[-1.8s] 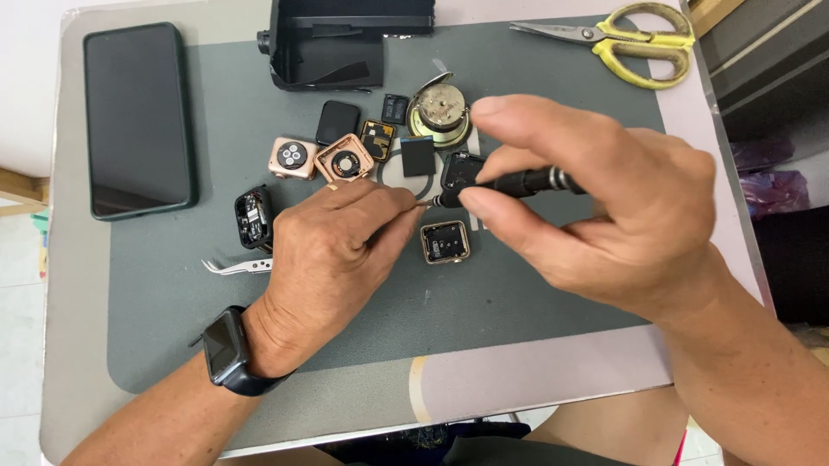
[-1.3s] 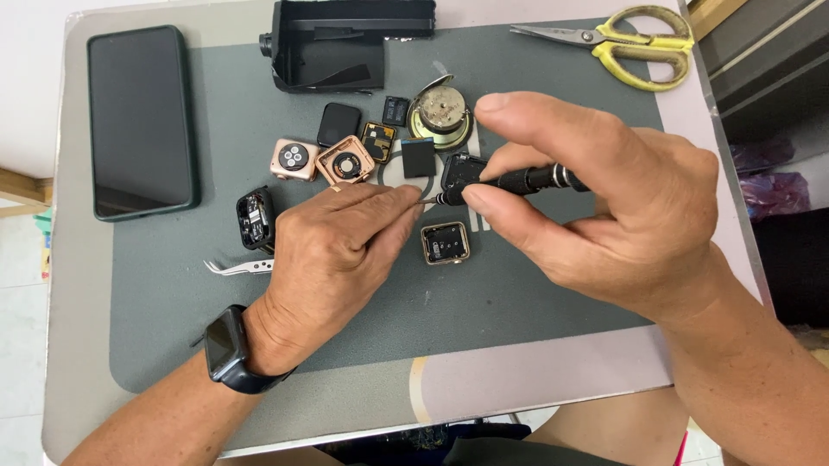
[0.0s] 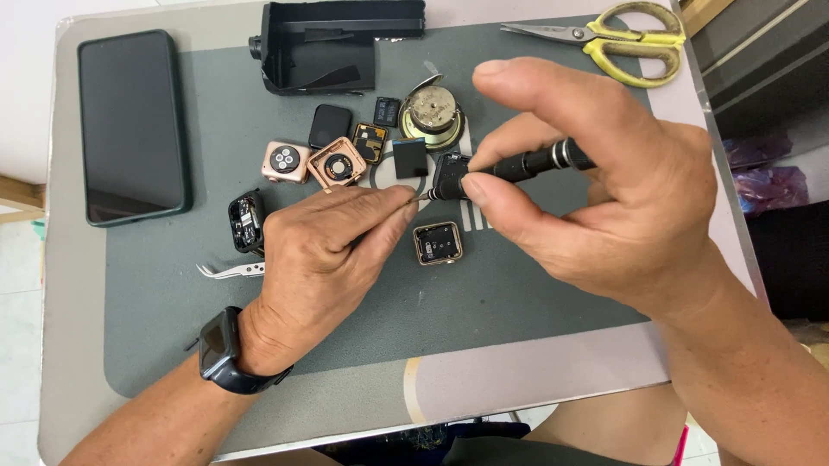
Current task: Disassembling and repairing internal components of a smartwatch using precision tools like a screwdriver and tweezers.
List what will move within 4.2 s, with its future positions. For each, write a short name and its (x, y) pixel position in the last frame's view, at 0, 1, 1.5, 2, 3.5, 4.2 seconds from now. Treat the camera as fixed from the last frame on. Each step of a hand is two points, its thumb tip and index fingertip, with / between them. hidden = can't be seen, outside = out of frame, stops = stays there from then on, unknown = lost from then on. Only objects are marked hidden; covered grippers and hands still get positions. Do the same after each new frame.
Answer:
black precision screwdriver: (510, 168) (498, 177) (485, 192) (480, 195) (466, 210) (466, 204)
left hand: (411, 212)/(411, 195) (432, 280)/(421, 212) (434, 268)/(426, 226) (434, 268)/(426, 228) (432, 266)/(428, 229) (434, 266)/(433, 227)
right hand: (473, 163)/(501, 85) (469, 167)/(464, 100) (464, 190)/(440, 142) (461, 194)/(433, 148) (434, 197)/(410, 162) (460, 202)/(408, 157)

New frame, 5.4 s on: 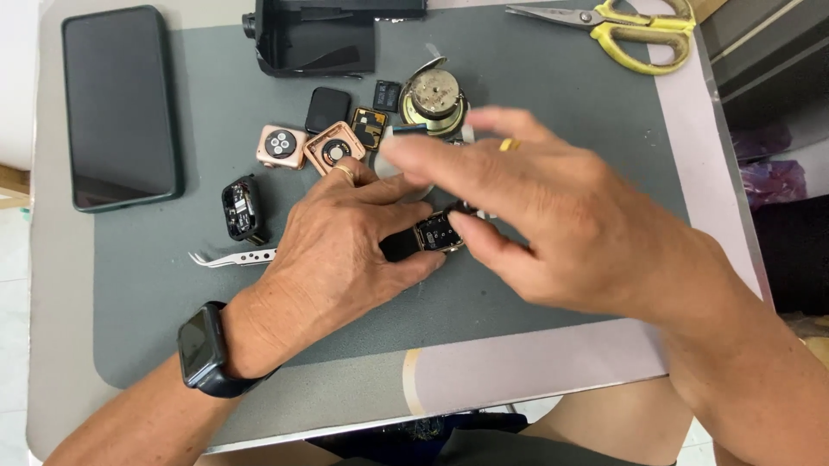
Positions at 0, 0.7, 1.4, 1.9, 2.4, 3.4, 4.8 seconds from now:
black precision screwdriver: (464, 208) (471, 192) (467, 196) hidden hidden (478, 184) hidden
left hand: (437, 249)/(430, 223) (438, 259)/(436, 207) (435, 253)/(433, 215) (431, 245)/(440, 217) (439, 246)/(438, 215) stops
right hand: (459, 203)/(410, 150) (449, 190)/(419, 139) (447, 188)/(406, 144) (456, 191)/(394, 168) (441, 184)/(410, 137) (456, 187)/(417, 137) (460, 202)/(391, 186)

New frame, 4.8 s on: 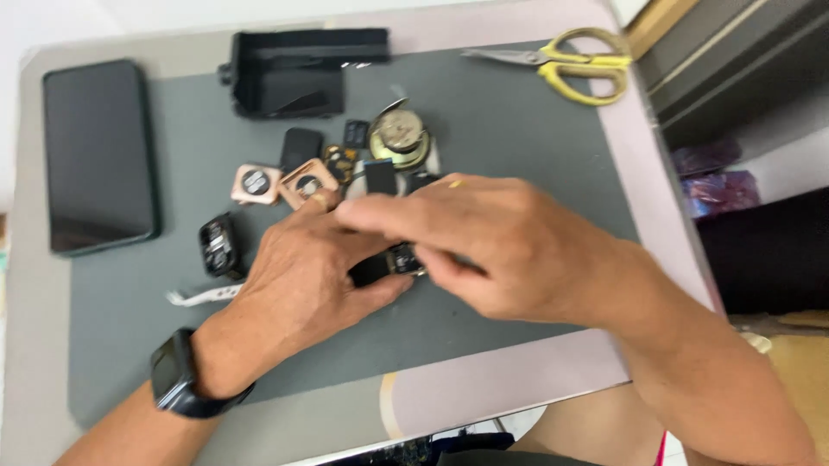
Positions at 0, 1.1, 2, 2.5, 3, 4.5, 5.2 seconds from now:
left hand: (397, 279)/(409, 237) (405, 276)/(410, 231) (407, 274)/(414, 235) (410, 273)/(408, 230) (405, 270)/(410, 243) (412, 272)/(403, 236) (412, 271)/(404, 236)
right hand: (422, 231)/(353, 221) (420, 210)/(366, 193) (420, 223)/(373, 192) (412, 212)/(385, 191) (411, 216)/(382, 198) (443, 206)/(446, 211) (436, 202)/(385, 192)

